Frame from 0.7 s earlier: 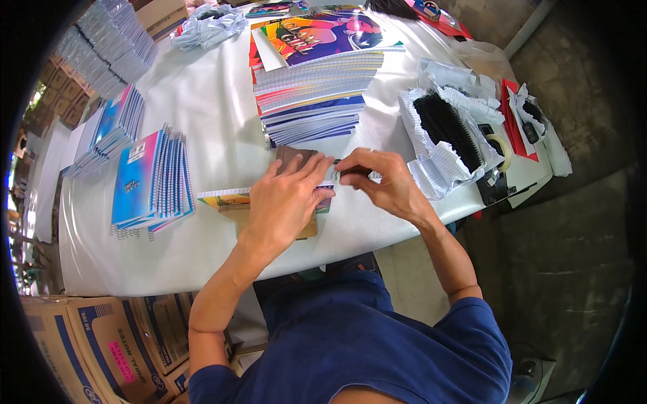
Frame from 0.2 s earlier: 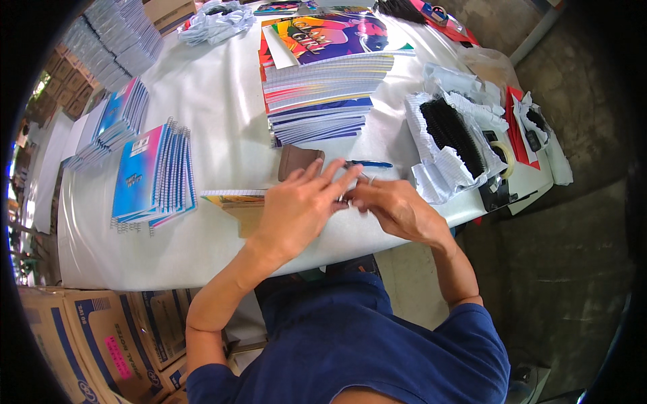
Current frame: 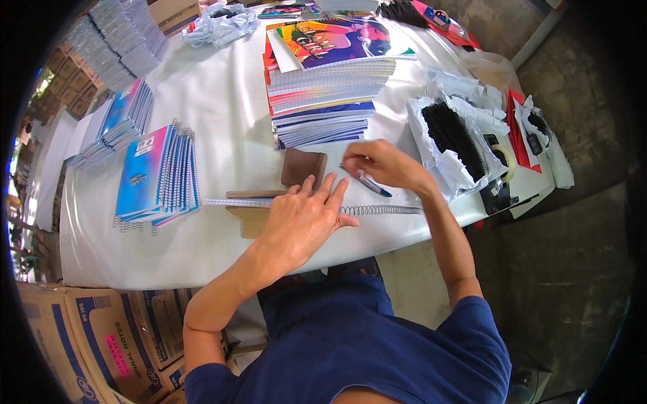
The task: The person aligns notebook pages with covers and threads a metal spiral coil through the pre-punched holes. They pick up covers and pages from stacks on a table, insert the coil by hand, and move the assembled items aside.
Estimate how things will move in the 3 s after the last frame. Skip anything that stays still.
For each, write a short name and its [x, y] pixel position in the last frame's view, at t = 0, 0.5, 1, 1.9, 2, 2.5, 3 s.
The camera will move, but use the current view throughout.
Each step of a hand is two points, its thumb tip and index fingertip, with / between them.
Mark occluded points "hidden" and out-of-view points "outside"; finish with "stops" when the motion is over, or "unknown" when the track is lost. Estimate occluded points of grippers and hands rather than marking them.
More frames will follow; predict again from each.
metal spiral coil: [377, 210] [371, 193] [359, 196] [347, 183] [344, 177] [319, 176] [317, 185]
brown rectangular pad: [304, 169] [351, 180] [341, 182] [331, 160] [309, 165] [297, 163] [293, 175]
left hand: [347, 225]/[352, 178] [326, 203]/[311, 135] [325, 205]/[314, 137] [293, 200]/[279, 138] [289, 200]/[274, 139] [278, 198]/[262, 139] [270, 201]/[248, 142]
right hand: [354, 176]/[344, 174] [378, 160]/[354, 167] [374, 175]/[347, 171] [350, 145]/[328, 158] [348, 149]/[320, 161] [319, 158]/[309, 168] [296, 176]/[297, 175]

